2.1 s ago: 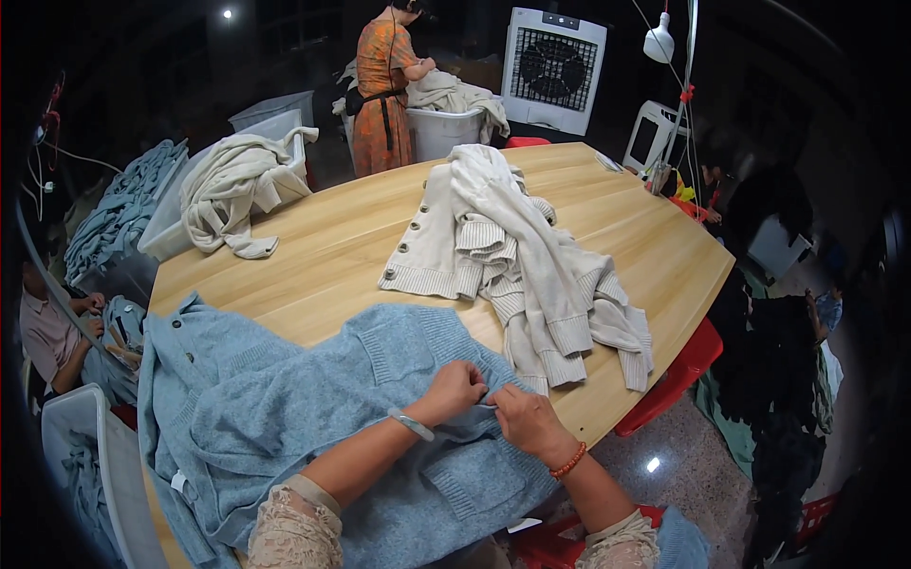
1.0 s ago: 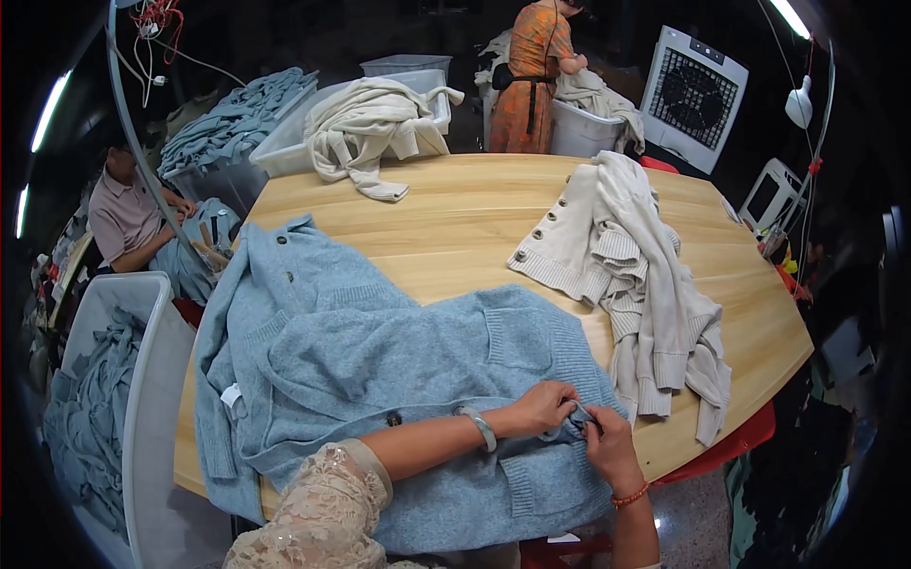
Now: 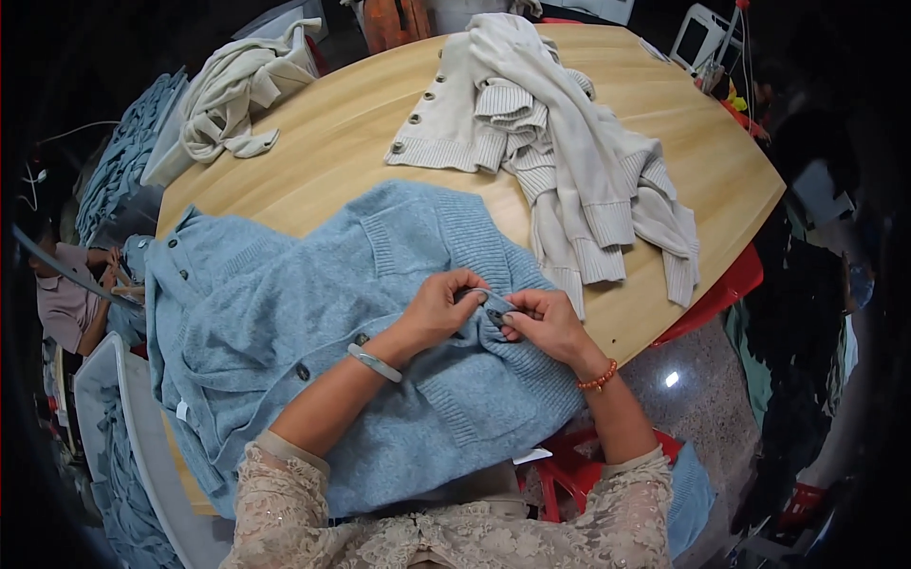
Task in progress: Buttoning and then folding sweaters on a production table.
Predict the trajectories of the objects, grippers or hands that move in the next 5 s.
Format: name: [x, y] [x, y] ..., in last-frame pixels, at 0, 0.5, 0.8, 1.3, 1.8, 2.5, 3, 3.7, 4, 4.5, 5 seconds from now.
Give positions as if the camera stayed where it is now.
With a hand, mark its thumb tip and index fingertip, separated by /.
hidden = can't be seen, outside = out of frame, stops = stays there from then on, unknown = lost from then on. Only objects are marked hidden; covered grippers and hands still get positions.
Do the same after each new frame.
blue knit cardigan with dark buttons: [367, 330] [354, 336] [371, 347] [377, 334] [441, 310] [316, 94] [260, 291] [254, 299] stops
blue knit cardigan with dark buttons: hidden hidden hidden hidden hidden hidden [136, 545] [136, 545] [149, 554] hidden [164, 565]
left hand: [482, 297]/[484, 295] [485, 296]/[483, 291] [407, 364]/[393, 324] [254, 450]/[237, 441] [341, 541]/[329, 538] [161, 429]/[110, 357] [173, 364]/[163, 348] [173, 518]/[177, 521] [191, 535]/[194, 539] [133, 515]/[130, 516] outside
right hand: [506, 316]/[497, 304] [502, 317]/[501, 317] [518, 299]/[529, 302] [527, 285]/[531, 277] [320, 458]/[293, 417] [188, 142]/[197, 120] [191, 335]/[164, 310] [239, 339]/[225, 316] [270, 352]/[257, 332] [243, 379]/[239, 361] [249, 508]/[239, 489]

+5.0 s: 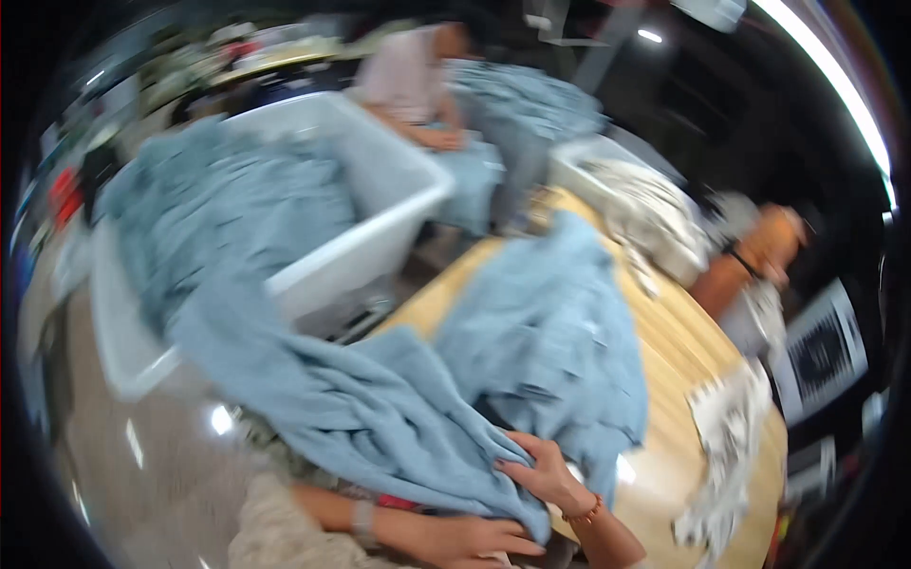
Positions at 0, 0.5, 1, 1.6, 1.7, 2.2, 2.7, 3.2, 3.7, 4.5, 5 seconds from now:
blue knit cardigan with dark buttons: [370, 405] [673, 486] [633, 561] outside outside outside [687, 538] [732, 530] [709, 423] [690, 427] [768, 482]
left hand: [509, 562]/[522, 554] [428, 447]/[448, 425] outside outside outside outside/[599, 567] [744, 407]/[743, 417] unknown
right hand: [495, 465]/[491, 442] [733, 509]/[736, 491] [759, 533]/[768, 521] unknown

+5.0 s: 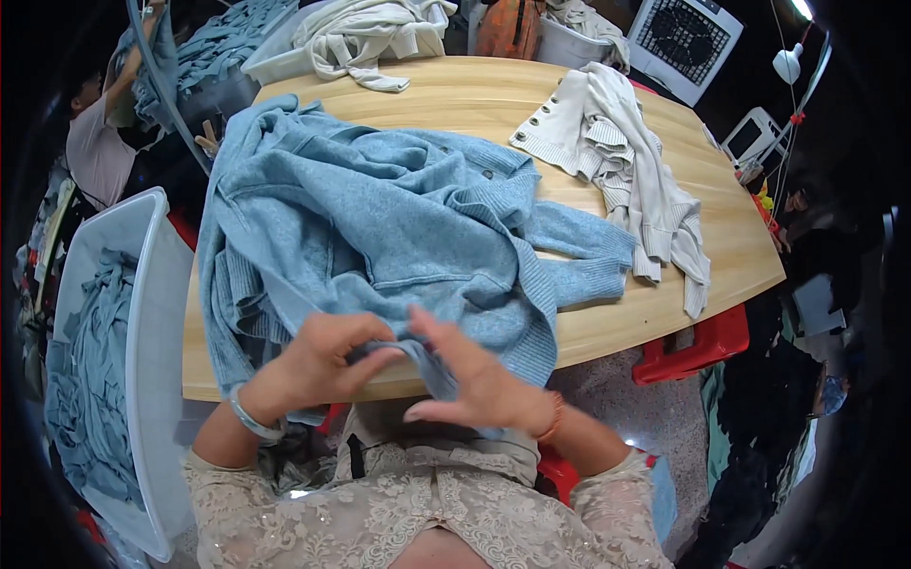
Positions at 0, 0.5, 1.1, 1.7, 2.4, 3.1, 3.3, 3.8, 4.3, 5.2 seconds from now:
blue knit cardigan with dark buttons: [406, 249] [366, 331] [395, 256] [396, 244] [417, 268] [395, 279] [398, 280] [383, 266] [385, 257] [364, 251]
left hand: [391, 359]/[387, 347] [254, 488]/[245, 472] [357, 167]/[352, 162] [324, 140]/[329, 134] [264, 222]/[276, 213] [298, 315]/[290, 307] [295, 292]/[292, 290] [321, 290]/[318, 281] [314, 290]/[317, 274] [369, 286]/[372, 272]
right hand: [422, 389]/[423, 312] [630, 434]/[591, 423] [520, 177]/[515, 173] [506, 178]/[501, 166] [560, 258]/[550, 230] [540, 303]/[548, 299] [582, 269]/[583, 272] [342, 286]/[334, 269] [344, 306]/[342, 296] [377, 290]/[373, 263]

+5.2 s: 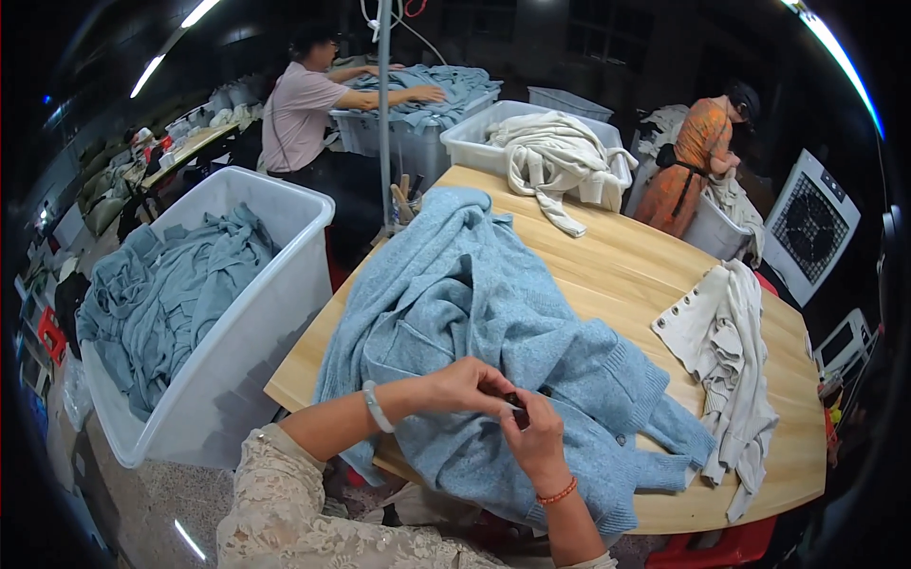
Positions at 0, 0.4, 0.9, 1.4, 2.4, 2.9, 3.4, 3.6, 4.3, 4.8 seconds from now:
blue knit cardigan with dark buttons: [512, 377] [526, 394] [518, 395] [539, 404] [497, 373] [494, 377] [494, 373] [493, 376] [528, 407] [515, 397]
left hand: [504, 407]/[509, 396] [478, 389]/[485, 388] [473, 392]/[480, 392] [484, 375]/[499, 369] [557, 409]/[550, 408] [545, 416]/[544, 415] [544, 413]/[541, 409] [541, 418]/[538, 413] [580, 438]/[585, 430] [588, 428]/[586, 424]
right hand: [507, 412]/[516, 390] [503, 409]/[497, 389] [501, 412]/[495, 402] [533, 429]/[535, 422] [557, 422]/[562, 408] [557, 431]/[555, 417] [559, 427]/[556, 422] [552, 432]/[549, 427] [586, 465]/[587, 456] [601, 459]/[603, 451]

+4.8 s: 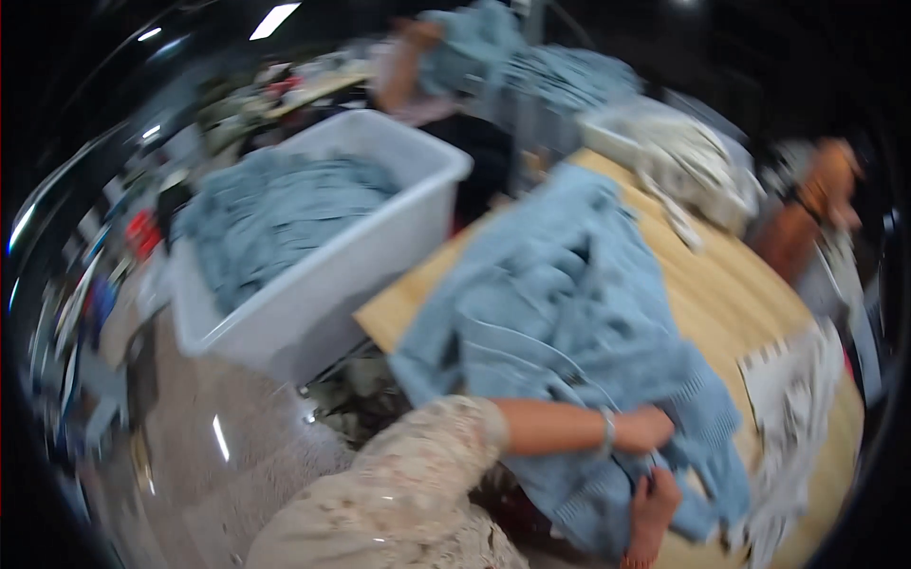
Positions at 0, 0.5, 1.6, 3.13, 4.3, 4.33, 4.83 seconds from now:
blue knit cardigan with dark buttons: [591, 391] [581, 373] [593, 401] [581, 389] [600, 403] [599, 400] [604, 406]
left hand: [645, 445]/[644, 441] [655, 433]/[652, 428] [623, 458]/[630, 449] [628, 457]/[630, 453] [647, 475]/[654, 472] [645, 471]/[650, 469] [658, 479]/[650, 476]
right hand: [645, 480]/[650, 472] [646, 456]/[656, 442] [636, 470]/[641, 465] [638, 478]/[641, 460] [646, 508]/[649, 502] [645, 506]/[650, 501] [655, 497]/[672, 485]

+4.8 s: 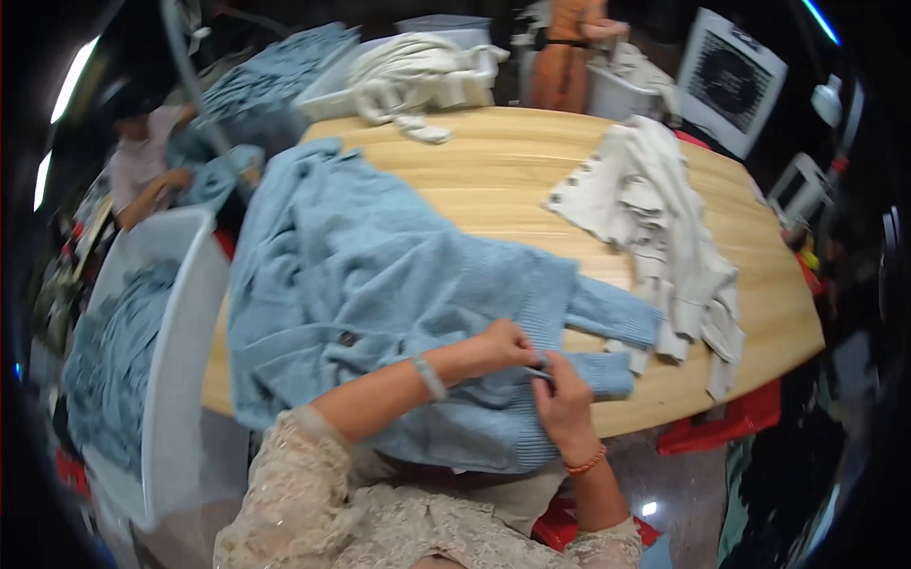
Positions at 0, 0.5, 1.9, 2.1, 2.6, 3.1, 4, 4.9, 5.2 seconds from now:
blue knit cardigan with dark buttons: [420, 334] [422, 336] [387, 358] [385, 349] [402, 359] [395, 129] [279, 264] stops
blue knit cardigan with dark buttons: hidden hidden hidden hidden [115, 371] [115, 371] [115, 371] [134, 354] [119, 355]
left hand: [532, 358]/[524, 360] [505, 375]/[510, 369] [261, 329]/[260, 326] [262, 332]/[244, 316] [342, 344]/[320, 301] [412, 359]/[358, 231] [148, 324]/[139, 324] [164, 404]/[163, 392] [138, 379]/[137, 381]
right hand: [536, 378]/[541, 359] [530, 390]/[524, 372] [331, 290]/[340, 228] [324, 255]/[334, 249] [359, 307]/[347, 297] [251, 49]/outside [319, 266]/[297, 220] unknown

